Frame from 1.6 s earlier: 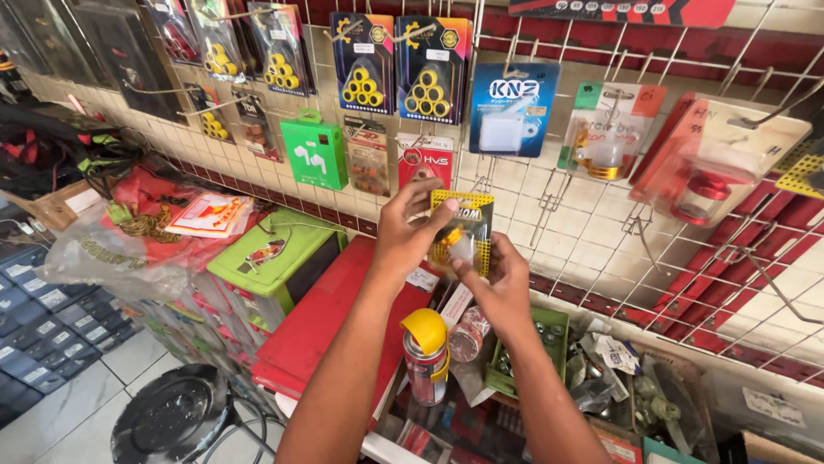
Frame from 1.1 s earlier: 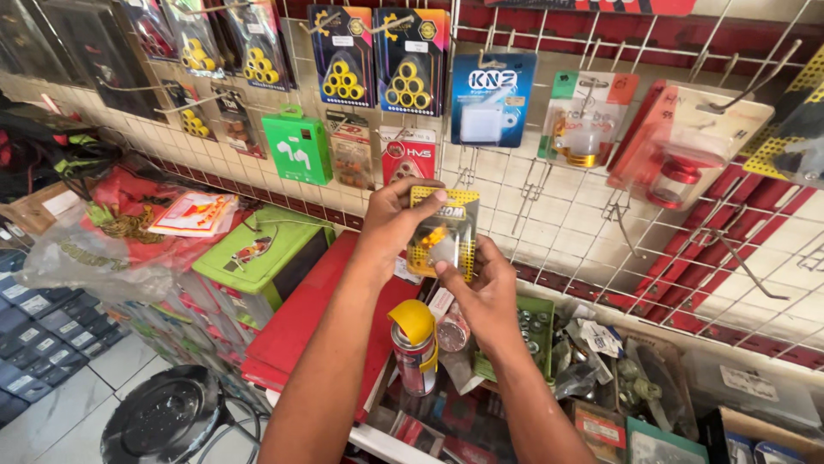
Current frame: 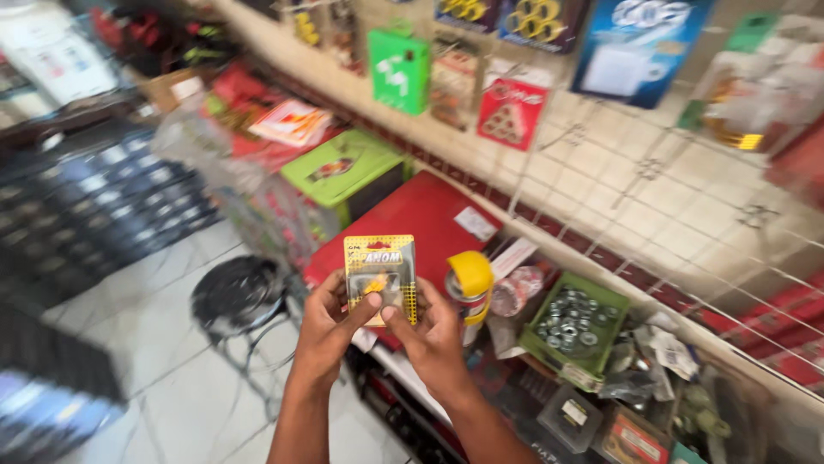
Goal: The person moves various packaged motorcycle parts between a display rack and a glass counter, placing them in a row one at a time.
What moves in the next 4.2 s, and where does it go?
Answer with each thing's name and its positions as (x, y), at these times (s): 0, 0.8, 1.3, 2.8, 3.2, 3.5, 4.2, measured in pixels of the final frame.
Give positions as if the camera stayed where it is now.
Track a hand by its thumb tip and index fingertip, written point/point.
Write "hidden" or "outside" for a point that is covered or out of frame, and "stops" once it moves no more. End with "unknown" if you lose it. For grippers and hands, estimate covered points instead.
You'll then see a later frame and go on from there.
yellow blister pack with gold motorcycle part: (380, 280) outside outside outside outside outside outside
left hand: (379, 300)/(374, 272) outside outside outside outside outside outside
right hand: (387, 309)/(392, 276) outside/(270, 452) outside outside outside outside outside

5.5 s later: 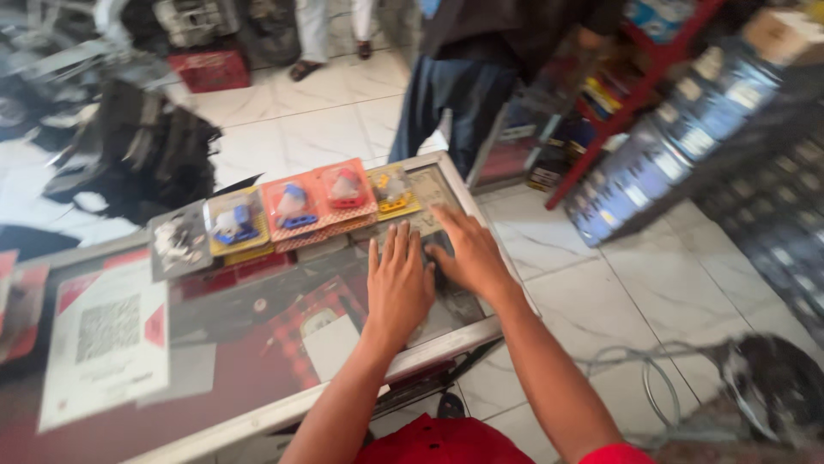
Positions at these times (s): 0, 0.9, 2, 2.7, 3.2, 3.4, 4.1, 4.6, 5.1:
left hand: (429, 269)/(414, 232) (598, 351)/(617, 317) outside outside unknown
right hand: (433, 249)/(435, 206) (617, 355)/(644, 328) outside unknown

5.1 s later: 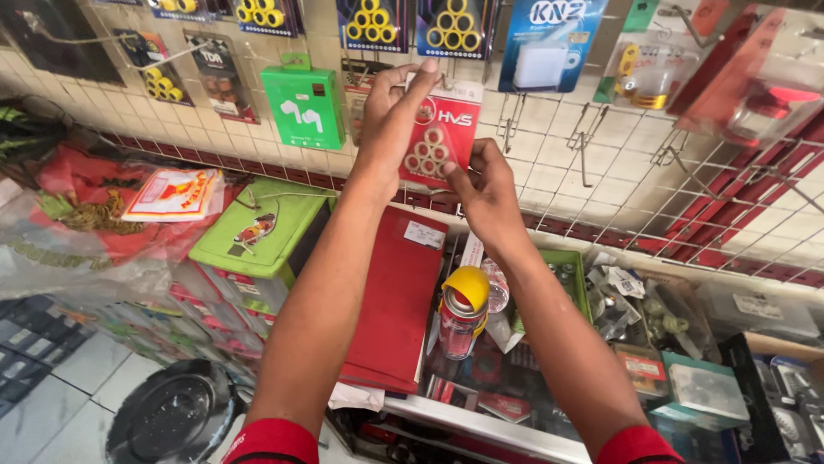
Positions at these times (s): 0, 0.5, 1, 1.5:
red HVS roller weight pack: (440, 134) (446, 128) (409, 189) (325, 321)
left hand: (432, 73)/(420, 72) (449, 75)/(445, 78) (405, 224)/(402, 208) (329, 345)/(333, 337)
right hand: (448, 164)/(454, 153) (451, 168)/(458, 153) (427, 226)/(423, 211) (348, 340)/(341, 322)

